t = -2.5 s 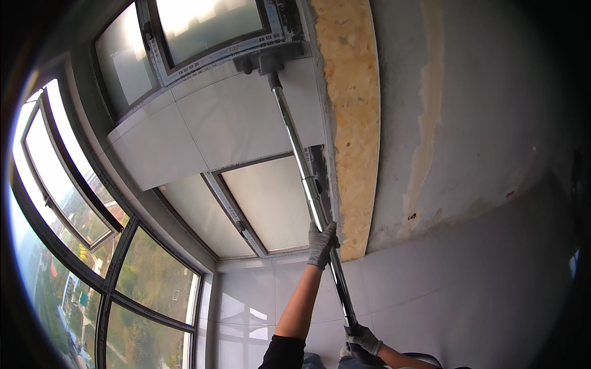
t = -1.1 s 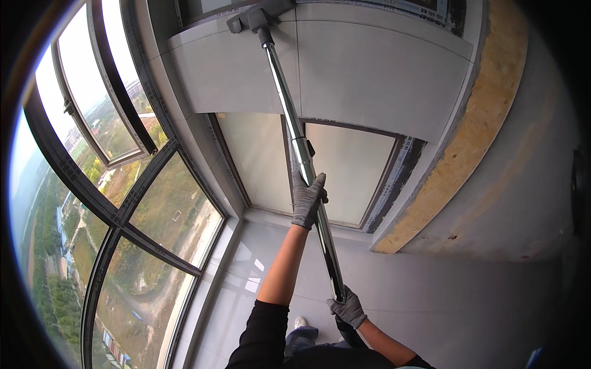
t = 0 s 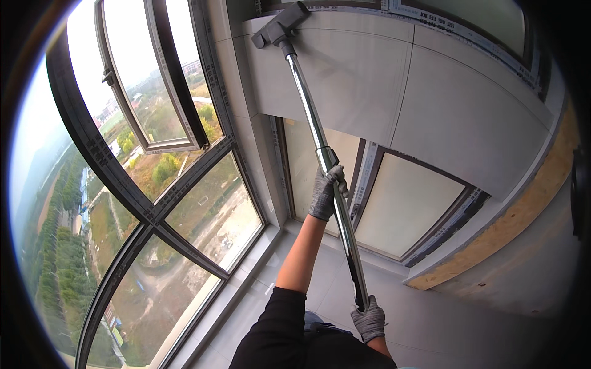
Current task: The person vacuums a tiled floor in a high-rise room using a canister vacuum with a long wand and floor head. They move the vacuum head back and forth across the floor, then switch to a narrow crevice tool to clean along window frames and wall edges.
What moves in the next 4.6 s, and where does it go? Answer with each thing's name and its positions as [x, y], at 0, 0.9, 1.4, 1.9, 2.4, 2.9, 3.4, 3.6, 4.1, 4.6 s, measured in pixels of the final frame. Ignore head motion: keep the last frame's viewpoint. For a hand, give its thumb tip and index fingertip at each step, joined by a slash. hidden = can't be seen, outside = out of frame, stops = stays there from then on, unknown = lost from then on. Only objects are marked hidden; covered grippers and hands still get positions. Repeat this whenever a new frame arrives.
chrome vacuum wand with floor head: [325, 157] [292, 181] [239, 109] [181, 24] outside hidden hidden hidden hidden hidden
black ribbed vacuum hose: hidden hidden hidden [212, 278] [181, 210] [360, 157] hidden hidden hidden hidden
left hand: [341, 168]/[337, 170] [292, 189]/[287, 191] [241, 122]/[242, 123] [211, 24]/[214, 28] outside unknown
right hand: [352, 308]/[363, 303] [303, 298]/[314, 295] [261, 271]/[276, 266] [201, 209]/[208, 210] [181, 66]/[203, 68] unknown

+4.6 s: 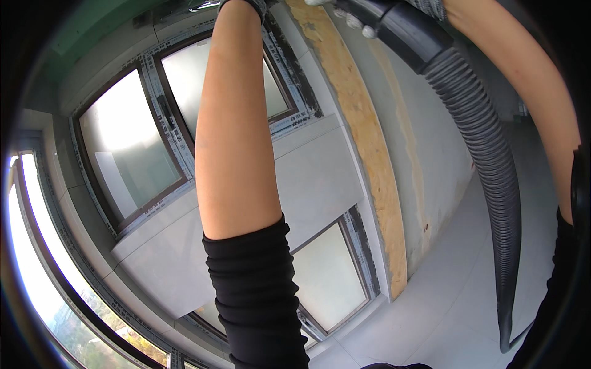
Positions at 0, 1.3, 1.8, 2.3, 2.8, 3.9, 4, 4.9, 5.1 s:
chrome vacuum wand with floor head: [199, 6] outside outside [391, 300] [396, 367] [403, 271] [402, 271] [416, 266] [416, 266]
black ribbed vacuum hose: [485, 148] hidden [495, 143] [497, 310] hidden [465, 268] [464, 267] [438, 290] [394, 311]
left hand: outside outside outside [358, 288]/[362, 278] [371, 368]/outside [405, 265]/[408, 265] [404, 265]/[407, 264] [427, 287]/[423, 287] [370, 310]/[377, 308]

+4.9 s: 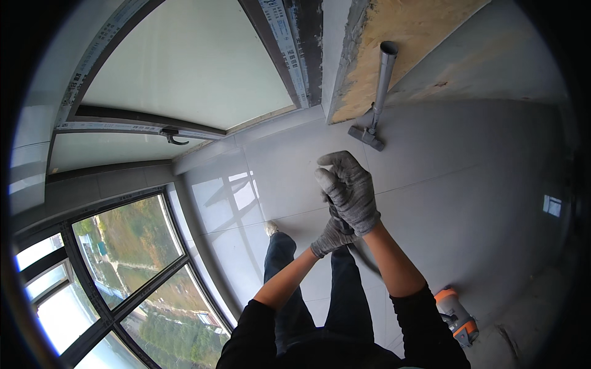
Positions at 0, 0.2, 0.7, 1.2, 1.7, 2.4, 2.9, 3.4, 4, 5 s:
black ribbed vacuum hose: [362, 258] [290, 207] [304, 186] [316, 159] [328, 150] [305, 159] [307, 173] [339, 161] [335, 162] [274, 174]
left hand: [356, 236]/[356, 211] [255, 177]/[271, 177] [291, 150]/[302, 158] [318, 128]/[325, 134] [323, 122]/[329, 125] [292, 135]/[301, 136] [285, 156]/[288, 159] [304, 211]/[307, 210] [302, 207]/[306, 207] [262, 226]/[264, 226]
right hand: [322, 178]/[327, 164] [288, 174]/[287, 165] [301, 206]/[314, 186] [310, 170]/[323, 159] [322, 159]/[332, 148] [305, 170]/[313, 158] [295, 150]/[304, 139] [320, 129]/[325, 129] [319, 134]/[327, 128] [250, 164]/[252, 151]

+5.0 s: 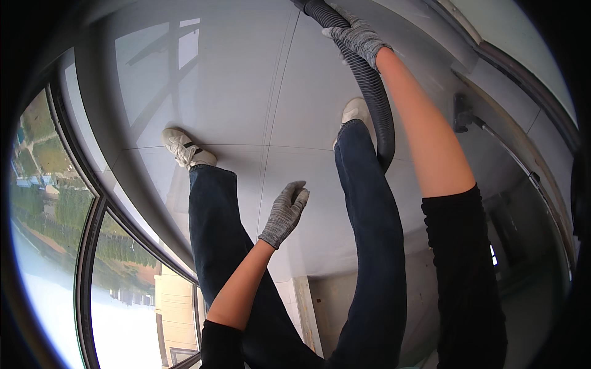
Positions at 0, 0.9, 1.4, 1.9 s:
black ribbed vacuum hose: [377, 101] [390, 114] [365, 106] [347, 92]
left hand: [299, 191]/[297, 185] [296, 197]/[297, 190] [290, 194]/[290, 188] [281, 189]/[283, 183]
right hand: [326, 38]/[337, 10] [336, 56]/[346, 32] [309, 39]/[320, 18] [307, 16]/[327, 6]

